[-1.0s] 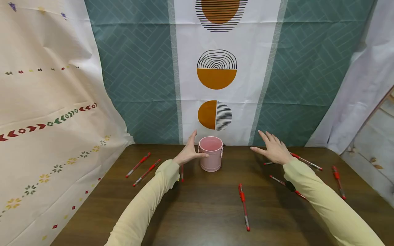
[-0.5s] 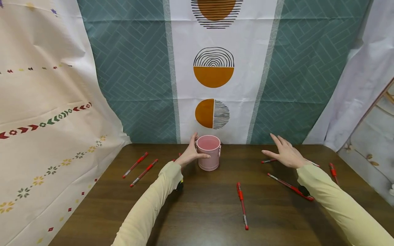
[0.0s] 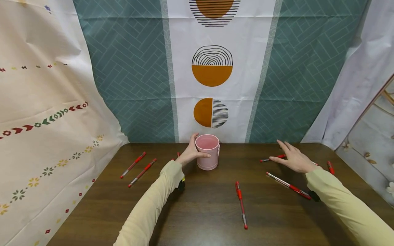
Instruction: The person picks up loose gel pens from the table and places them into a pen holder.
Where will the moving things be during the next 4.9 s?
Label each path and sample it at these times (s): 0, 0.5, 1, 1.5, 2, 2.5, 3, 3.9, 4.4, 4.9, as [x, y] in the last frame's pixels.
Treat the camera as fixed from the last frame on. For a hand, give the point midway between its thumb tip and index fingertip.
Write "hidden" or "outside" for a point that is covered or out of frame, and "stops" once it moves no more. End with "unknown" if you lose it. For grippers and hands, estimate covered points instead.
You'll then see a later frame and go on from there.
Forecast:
pink bucket pen holder: [207, 152] [208, 152] [209, 154] [210, 156] [212, 160] [213, 164] stops
red gel pen: [273, 159] [273, 159] [273, 159] [273, 159] [273, 159] [273, 159] [273, 159] [266, 160] [265, 151] [263, 145]
left hand: [202, 143] [205, 145] [206, 148] [208, 151] [210, 154] [211, 158] stops
right hand: [275, 149] [275, 152] [269, 155] [267, 156] [266, 158] [266, 159] [268, 160] [273, 162] [269, 153] [266, 147]

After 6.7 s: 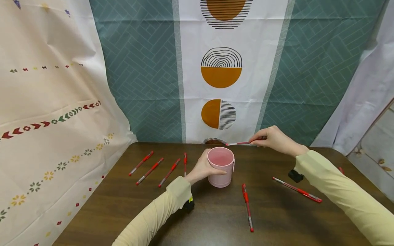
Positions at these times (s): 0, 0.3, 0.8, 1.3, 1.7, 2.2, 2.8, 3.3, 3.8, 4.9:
red gel pen: [244, 143] [239, 144] [233, 147] [226, 150] [224, 152] [224, 149] [222, 150] stops
right hand: [250, 144] [244, 146] [236, 148] [228, 149] [224, 150] [220, 145] [216, 145] [214, 145] [214, 145] [219, 137]

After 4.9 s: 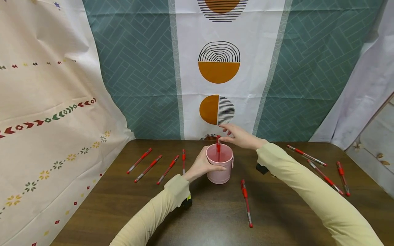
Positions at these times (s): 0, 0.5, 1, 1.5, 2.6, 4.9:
red gel pen: [307, 155] [307, 155] [307, 155] [307, 155] hidden [294, 150]
right hand: [218, 133] [239, 131] [263, 130] [284, 134] [290, 144] [294, 154]

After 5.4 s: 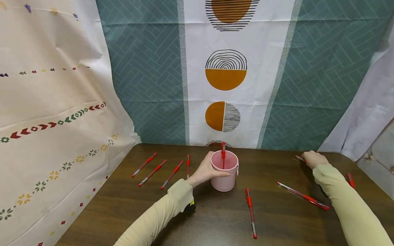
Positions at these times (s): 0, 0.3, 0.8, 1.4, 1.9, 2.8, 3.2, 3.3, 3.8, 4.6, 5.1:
red gel pen: [301, 159] [301, 155] [299, 148] [290, 149] [286, 150] [268, 153] [261, 147] [259, 147] [249, 142] [236, 141] [234, 148]
right hand: [304, 163] [305, 159] [302, 153] [289, 151] [283, 150] [264, 142] [259, 136] [257, 134] [250, 130] [237, 125] [234, 132]

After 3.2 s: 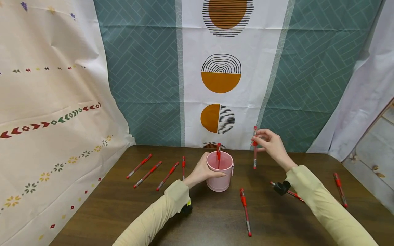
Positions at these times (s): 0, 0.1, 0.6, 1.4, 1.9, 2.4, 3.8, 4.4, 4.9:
red gel pen: [255, 148] [253, 147] [244, 142] [232, 141] [230, 148] [227, 153] [220, 158] [221, 161] [221, 161]
right hand: [253, 136] [252, 135] [245, 131] [233, 126] [230, 133] [226, 141] [218, 149] [220, 146] [227, 143]

